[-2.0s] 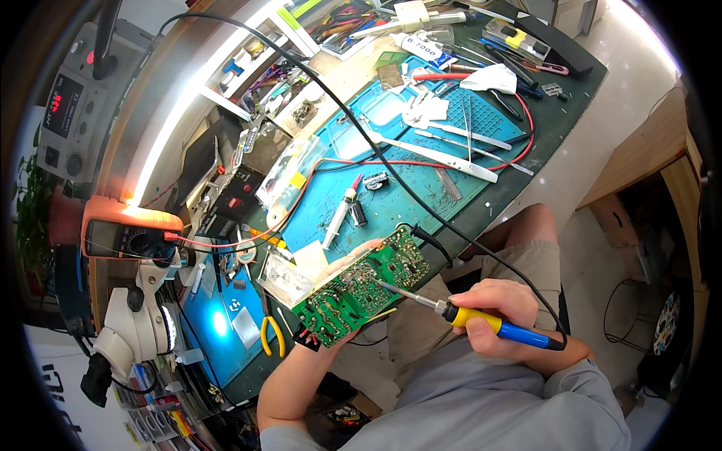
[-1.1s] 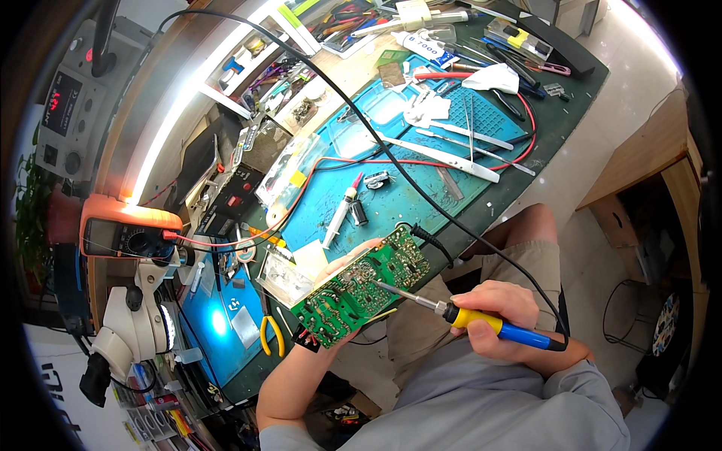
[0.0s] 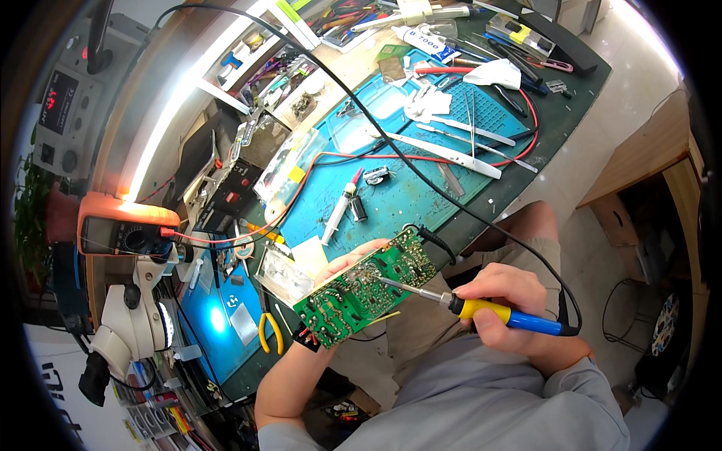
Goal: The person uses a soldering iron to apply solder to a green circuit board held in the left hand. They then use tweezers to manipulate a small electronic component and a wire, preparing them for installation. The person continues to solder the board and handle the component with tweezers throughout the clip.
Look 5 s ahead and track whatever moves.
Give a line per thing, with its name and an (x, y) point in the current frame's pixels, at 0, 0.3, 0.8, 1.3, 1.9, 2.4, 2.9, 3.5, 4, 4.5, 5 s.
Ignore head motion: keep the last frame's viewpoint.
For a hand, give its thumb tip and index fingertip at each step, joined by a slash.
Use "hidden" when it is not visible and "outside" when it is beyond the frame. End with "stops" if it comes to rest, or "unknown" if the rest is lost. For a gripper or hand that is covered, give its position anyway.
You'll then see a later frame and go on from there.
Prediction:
left hand: (354, 274)/(381, 252) (353, 272)/(383, 244) (355, 277)/(384, 242) (351, 271)/(380, 240) (352, 269)/(380, 241) (353, 271)/(376, 259) (357, 269)/(382, 245) (357, 267)/(374, 270) (362, 264)/(377, 269) (360, 264)/(373, 270) (355, 268)/(370, 279)

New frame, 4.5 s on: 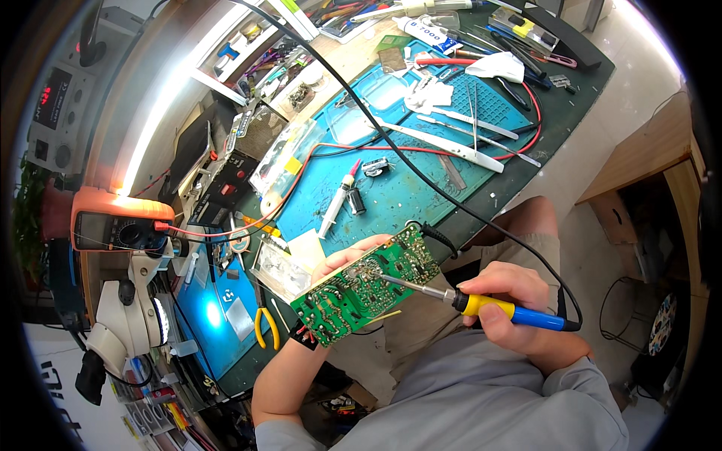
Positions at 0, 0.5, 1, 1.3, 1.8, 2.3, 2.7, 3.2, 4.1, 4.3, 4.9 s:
left hand: (358, 258)/(371, 264) (353, 262)/(369, 274) (353, 262)/(367, 271) (352, 262)/(367, 268) (350, 268)/(376, 244) (354, 259)/(373, 262) (353, 259)/(373, 257) (354, 257)/(375, 255) (360, 266)/(381, 264) (360, 266)/(381, 265) (359, 266)/(379, 245)

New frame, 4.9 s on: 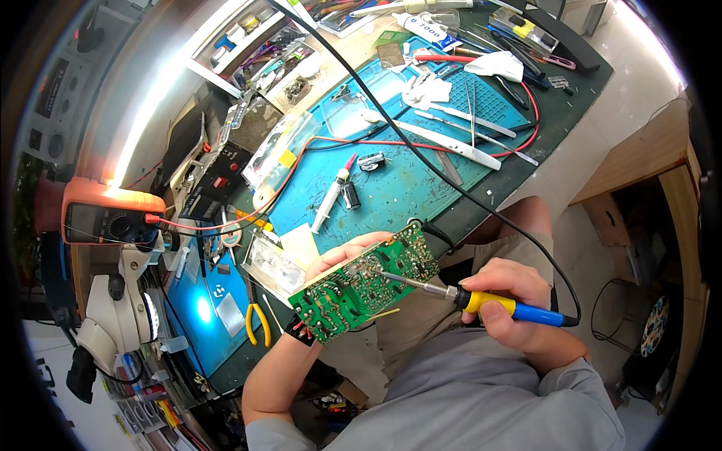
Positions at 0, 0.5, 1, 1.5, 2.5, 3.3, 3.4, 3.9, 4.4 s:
left hand: (353, 262)/(373, 240) (346, 252)/(377, 235) (357, 262)/(370, 264) (353, 257)/(374, 266) (353, 264)/(382, 260) (353, 269)/(382, 258) (352, 269)/(382, 259) stops

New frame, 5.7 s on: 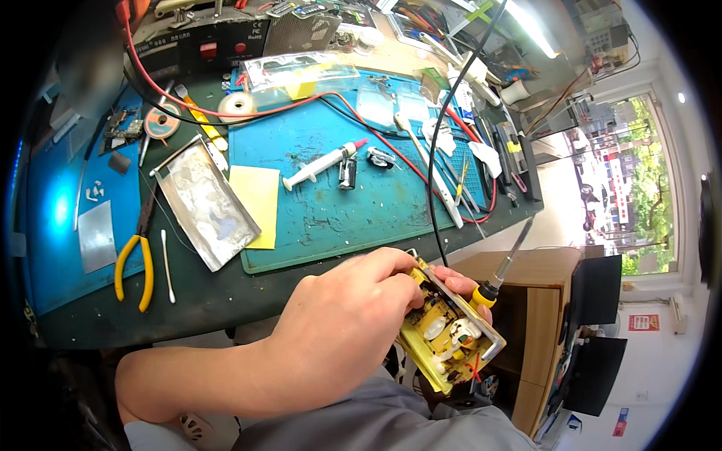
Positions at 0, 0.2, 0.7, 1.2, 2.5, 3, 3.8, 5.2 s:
green circuit board: (443, 327) (442, 326) (410, 331) (358, 316) (288, 238) stops
blue and yellow soldering iron: (483, 298) (482, 297) (461, 314) (422, 293) (434, 291) (428, 292) (406, 304) (402, 302)
left hand: (396, 315)/(405, 301) (399, 316)/(408, 301) (399, 312)/(403, 296) (354, 275)/(371, 264) (279, 198)/(298, 207) (283, 199)/(300, 215) (286, 207)/(297, 218) (282, 214)/(300, 218)
right hand: (482, 317)/(452, 288) (482, 317)/(452, 289) (408, 336)/(437, 293) (383, 325)/(404, 302) (422, 298)/(416, 271) (412, 295)/(416, 273) (385, 302)/(401, 292) (383, 306)/(393, 298)

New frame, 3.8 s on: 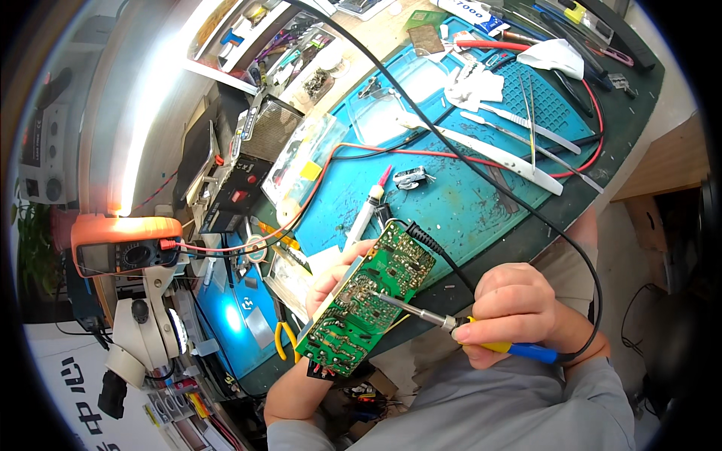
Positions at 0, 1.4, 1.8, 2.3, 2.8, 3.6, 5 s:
green circuit board: (365, 300) (364, 301) (363, 302) (363, 303) (373, 297) (393, 283) (392, 264)
blue and yellow soldering iron: (479, 336) (476, 333) (474, 333) (474, 333) (484, 309) (430, 253) hidden
small electronic component: hidden hidden hidden hidden hidden (308, 285) (293, 257)
left hand: (347, 277)/(363, 279) (344, 285)/(366, 277) (345, 286)/(366, 279) (342, 285)/(363, 280) (365, 279)/(377, 277) (299, 292)/(309, 283) (289, 270)/(295, 255)
right hand: (462, 333)/(459, 332) (460, 338)/(453, 337) (459, 339)/(452, 338) (459, 340)/(453, 337) (444, 349)/(434, 330) (436, 298)/(400, 271) unknown

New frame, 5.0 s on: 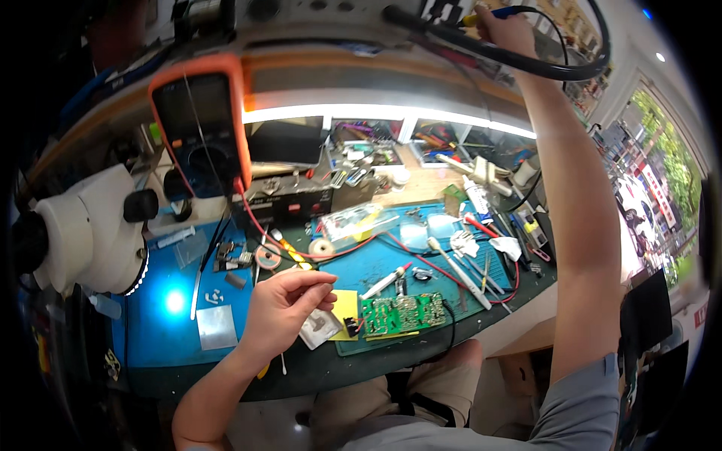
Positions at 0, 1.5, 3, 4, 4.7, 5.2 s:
small electronic component: (334, 281) (370, 376) (367, 372) (336, 382) stops
slim flat-handled metal tool (tweezers or scalpel): (486, 278) (486, 278) (496, 270) (385, 393) stops
left hand: (325, 288)/(334, 281) (362, 382)/(362, 374) (358, 371)/(362, 374) (330, 382)/(330, 387) stops
right hand: (479, 14)/(483, 31) (382, 382)/(385, 375) (514, 284)/(499, 270) (373, 398)/(372, 386) stops

